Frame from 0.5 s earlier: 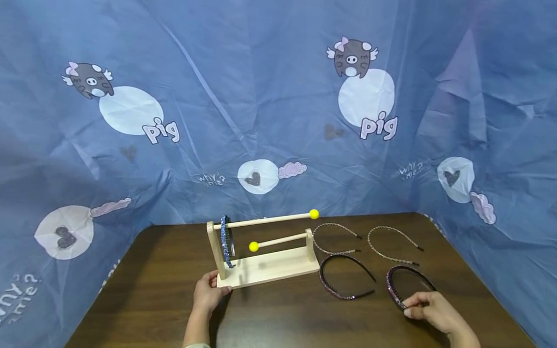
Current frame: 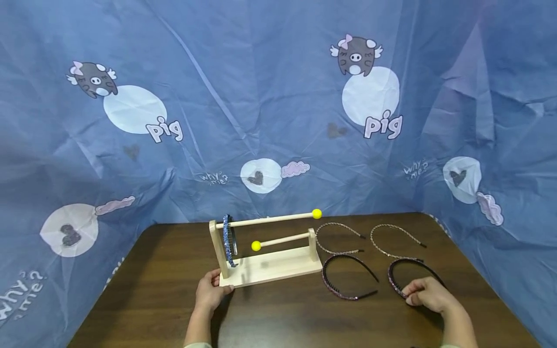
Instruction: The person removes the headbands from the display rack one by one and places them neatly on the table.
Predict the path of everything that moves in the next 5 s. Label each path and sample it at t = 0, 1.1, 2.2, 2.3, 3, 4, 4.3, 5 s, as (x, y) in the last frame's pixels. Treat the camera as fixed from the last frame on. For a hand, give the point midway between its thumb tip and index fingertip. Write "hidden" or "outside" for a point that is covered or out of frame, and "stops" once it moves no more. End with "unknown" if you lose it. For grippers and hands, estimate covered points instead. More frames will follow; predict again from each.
black headband with pink-purple beads: (391, 271) (380, 265) stops
black headband with blue beads: (227, 237) (227, 237) (227, 237) (227, 237) (227, 237) (233, 231) (249, 220) (285, 204)
right hand: (397, 292) (346, 251) (279, 240) (274, 239) (238, 246) (233, 248) (248, 236) (282, 222)

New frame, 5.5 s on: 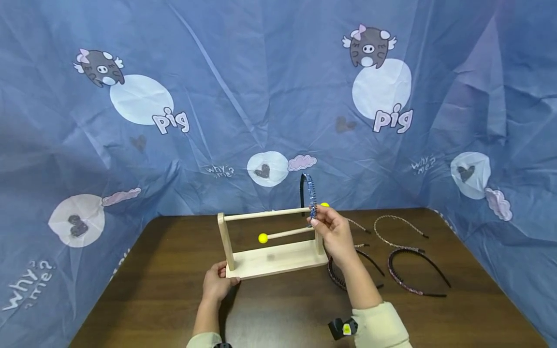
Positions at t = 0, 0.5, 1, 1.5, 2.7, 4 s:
black headband with blue beads: (311, 192) (328, 191) (338, 192) (341, 213) (299, 277) (265, 298)
right hand: (308, 213) (322, 213) (332, 214) (335, 235) (314, 299) (283, 318)

